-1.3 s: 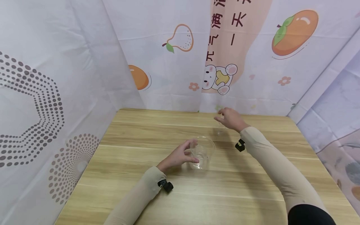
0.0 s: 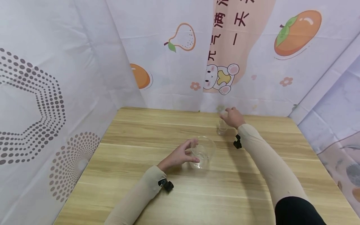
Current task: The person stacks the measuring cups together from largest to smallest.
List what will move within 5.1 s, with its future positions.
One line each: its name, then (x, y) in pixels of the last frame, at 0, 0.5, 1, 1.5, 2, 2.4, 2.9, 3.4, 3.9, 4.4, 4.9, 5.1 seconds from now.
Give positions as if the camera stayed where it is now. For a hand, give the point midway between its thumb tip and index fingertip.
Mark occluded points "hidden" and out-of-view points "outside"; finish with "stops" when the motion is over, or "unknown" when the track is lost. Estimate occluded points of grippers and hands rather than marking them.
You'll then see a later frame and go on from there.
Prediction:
right hand: (223, 113) (225, 114) (226, 116) (228, 116) (229, 117) (229, 118) (230, 118) (229, 117) (229, 117) (228, 115) (226, 112) (225, 111)

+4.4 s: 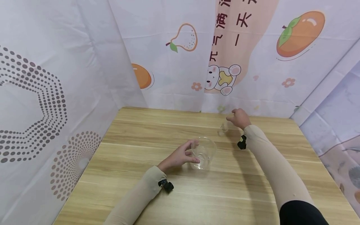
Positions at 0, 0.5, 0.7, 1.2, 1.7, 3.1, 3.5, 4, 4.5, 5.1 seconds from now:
medium clear measuring cup: (228, 121) (226, 119) (226, 118) (225, 117) (224, 116) (223, 114) (223, 113) (223, 113) (222, 114) (220, 115)
right hand: (229, 115) (227, 112) (226, 112) (226, 111) (225, 111) (222, 111) (223, 110) (221, 110) (220, 111) (218, 112)

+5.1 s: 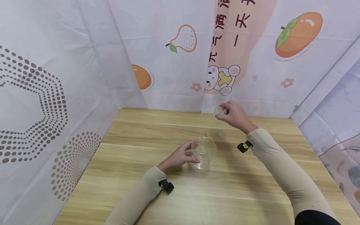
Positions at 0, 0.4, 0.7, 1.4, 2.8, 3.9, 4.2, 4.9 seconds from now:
medium clear measuring cup: (219, 115) (218, 116) (217, 116) (214, 119) (210, 124) (206, 135) (205, 138) (204, 143)
right hand: (218, 112) (217, 113) (216, 114) (214, 116) (209, 123) (204, 135) (203, 138) (202, 144)

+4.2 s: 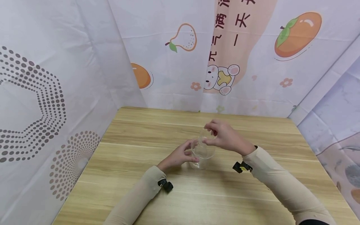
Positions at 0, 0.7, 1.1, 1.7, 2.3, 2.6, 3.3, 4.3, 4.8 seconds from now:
medium clear measuring cup: (205, 137) (204, 143) (203, 144) (202, 147) (202, 149) (201, 150) (200, 151) stops
right hand: (203, 138) (201, 143) (201, 144) (200, 147) (200, 149) (200, 150) (199, 152) (196, 154) (194, 153)

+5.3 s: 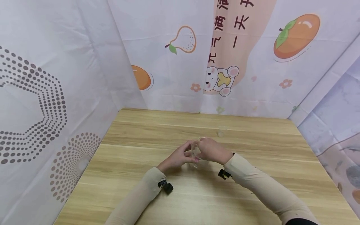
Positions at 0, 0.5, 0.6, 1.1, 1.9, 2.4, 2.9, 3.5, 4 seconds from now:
right hand: (194, 156) (193, 154) (193, 155) (193, 155) (195, 151) (197, 146) (199, 142) (202, 136) (205, 131)

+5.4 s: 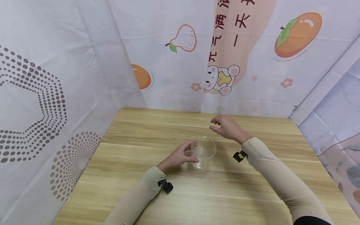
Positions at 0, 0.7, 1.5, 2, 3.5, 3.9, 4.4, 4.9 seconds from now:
right hand: (210, 126) (214, 127) (218, 128) (220, 128) (221, 129) stops

